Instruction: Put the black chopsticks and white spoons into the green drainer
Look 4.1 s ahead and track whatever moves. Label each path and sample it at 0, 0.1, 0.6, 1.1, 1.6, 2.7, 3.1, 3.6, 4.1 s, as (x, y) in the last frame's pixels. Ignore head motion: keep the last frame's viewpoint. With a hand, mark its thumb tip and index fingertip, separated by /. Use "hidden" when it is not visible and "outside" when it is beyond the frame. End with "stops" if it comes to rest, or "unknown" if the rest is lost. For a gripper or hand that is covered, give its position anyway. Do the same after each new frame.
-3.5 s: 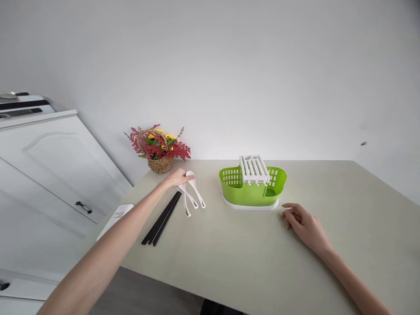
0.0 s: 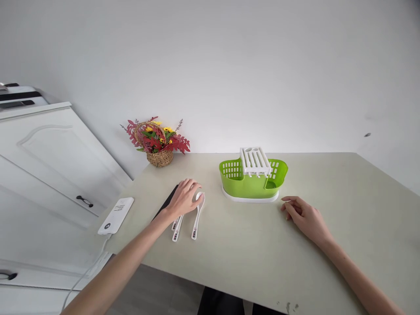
green drainer with white rack: (253, 179) (253, 179) (253, 179) (253, 179) (249, 176) (187, 165) stops
bunch of white spoons: (188, 217) (188, 217) (183, 227) (182, 213) stops
left hand: (203, 195)/(203, 191) (205, 200)/(207, 194) (200, 212)/(207, 206) (237, 188)/(236, 169) (262, 169)/(264, 159) (196, 169)/(197, 161) (230, 236)/(234, 243) stops

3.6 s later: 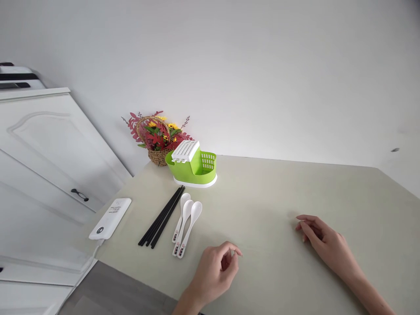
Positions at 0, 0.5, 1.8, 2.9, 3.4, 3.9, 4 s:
left hand: (238, 257)/(242, 264) (238, 258)/(242, 264) (237, 259)/(242, 263) (155, 238)/(152, 221) (152, 231)/(154, 215) (145, 236)/(154, 218) (143, 237)/(152, 219)
right hand: (303, 225)/(299, 222) (302, 225)/(299, 222) (301, 225)/(298, 221) (296, 227)/(295, 222) stops

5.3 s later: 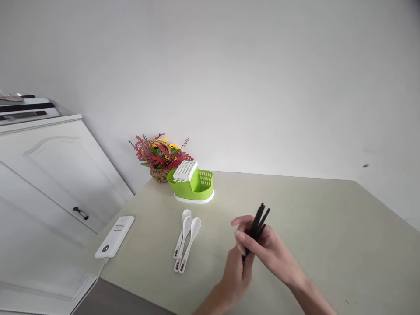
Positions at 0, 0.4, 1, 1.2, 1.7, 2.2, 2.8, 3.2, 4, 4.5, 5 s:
bunch of white spoons: (186, 238) (186, 238) (186, 238) (186, 238) (186, 238) (186, 238) (186, 238) (188, 238) (189, 232) (190, 228) (268, 238)
bundle of black chopsticks: (254, 233) (249, 250) (248, 239) (248, 239) (244, 242) (245, 250) (249, 255) stops
right hand: (239, 233)/(236, 230) (227, 236)/(245, 259) (234, 226)/(237, 245) (239, 220)/(241, 233) (243, 230)/(245, 219) (245, 228)/(248, 216) (250, 232)/(252, 225) (277, 266)/(279, 259) (286, 281)/(286, 275) (285, 282)/(285, 275) (286, 279)/(283, 272)

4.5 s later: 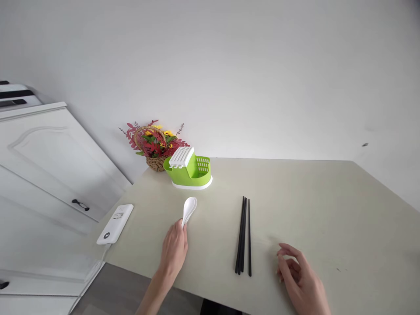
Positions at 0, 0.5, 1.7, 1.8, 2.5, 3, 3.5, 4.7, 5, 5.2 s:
green drainer with white rack: (188, 170) (188, 170) (188, 170) (188, 170) (188, 169) (214, 168) (266, 173) (281, 181) stops
bunch of white spoons: (188, 214) (264, 218) (286, 230) (286, 230) (279, 237) stops
left hand: (186, 227)/(187, 225) (257, 231)/(259, 235) (269, 257)/(278, 232) (270, 256)/(276, 230) (184, 167)/(181, 156) (223, 168)/(221, 156) (283, 173)/(285, 161) (240, 227)/(239, 228) (240, 233)/(239, 230) (239, 233)/(239, 230)
right hand: (280, 256)/(280, 250) (280, 254)/(278, 248) (290, 252)/(287, 248) (290, 253)/(287, 248) (289, 253)/(287, 250) (287, 251)/(285, 249) (287, 251)/(284, 248) (287, 250)/(285, 250) (301, 238)/(300, 238) (321, 209)/(328, 206)

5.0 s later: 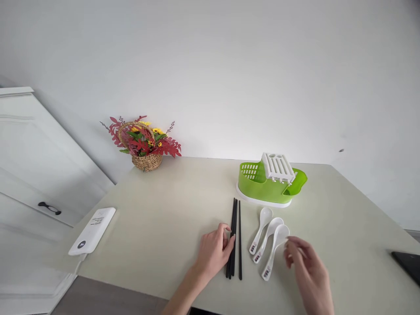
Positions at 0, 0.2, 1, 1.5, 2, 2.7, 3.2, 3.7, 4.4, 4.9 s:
pair of black chopsticks: hidden hidden (229, 240) (228, 239) (214, 236) (209, 241) (205, 241) (202, 225) stops
left hand: (231, 237)/(230, 234) (231, 237)/(230, 234) (229, 237)/(231, 232) (227, 237)/(230, 231) (214, 238)/(215, 231) (211, 243)/(212, 234) (205, 238)/(200, 236) (197, 245)/(196, 239) (198, 243)/(200, 253) (199, 244)/(203, 248)
right hand: (291, 241)/(288, 240) (307, 212)/(313, 208) (295, 192)/(299, 185) (294, 192)/(296, 186) (294, 192)/(296, 187) (308, 200)/(309, 196) (248, 229)/(241, 223) (189, 225)/(194, 235) (192, 233)/(195, 240) (193, 226)/(199, 233)

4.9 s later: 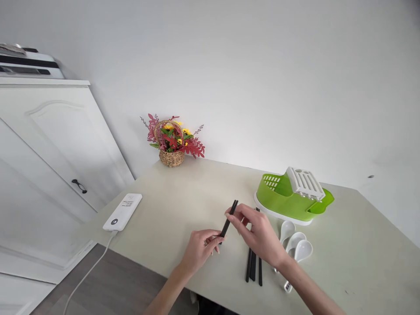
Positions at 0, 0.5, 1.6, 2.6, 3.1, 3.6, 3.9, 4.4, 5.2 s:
pair of black chopsticks: (228, 222) (233, 222) (282, 170) stops
pair of black chopsticks: hidden hidden hidden (258, 244) (259, 242) (260, 241) (264, 239) (270, 268) (276, 267)
left hand: (224, 237)/(225, 242) (224, 240)/(226, 244) (222, 229)/(221, 234) (224, 233)/(222, 237) (224, 234)/(222, 238) (223, 234)/(222, 238) (226, 233)/(225, 237) (261, 211)/(257, 216) (270, 214)/(265, 222)
right hand: (230, 215)/(233, 224) (245, 199)/(248, 209) (293, 148)/(295, 147) (260, 223)/(261, 227) unknown

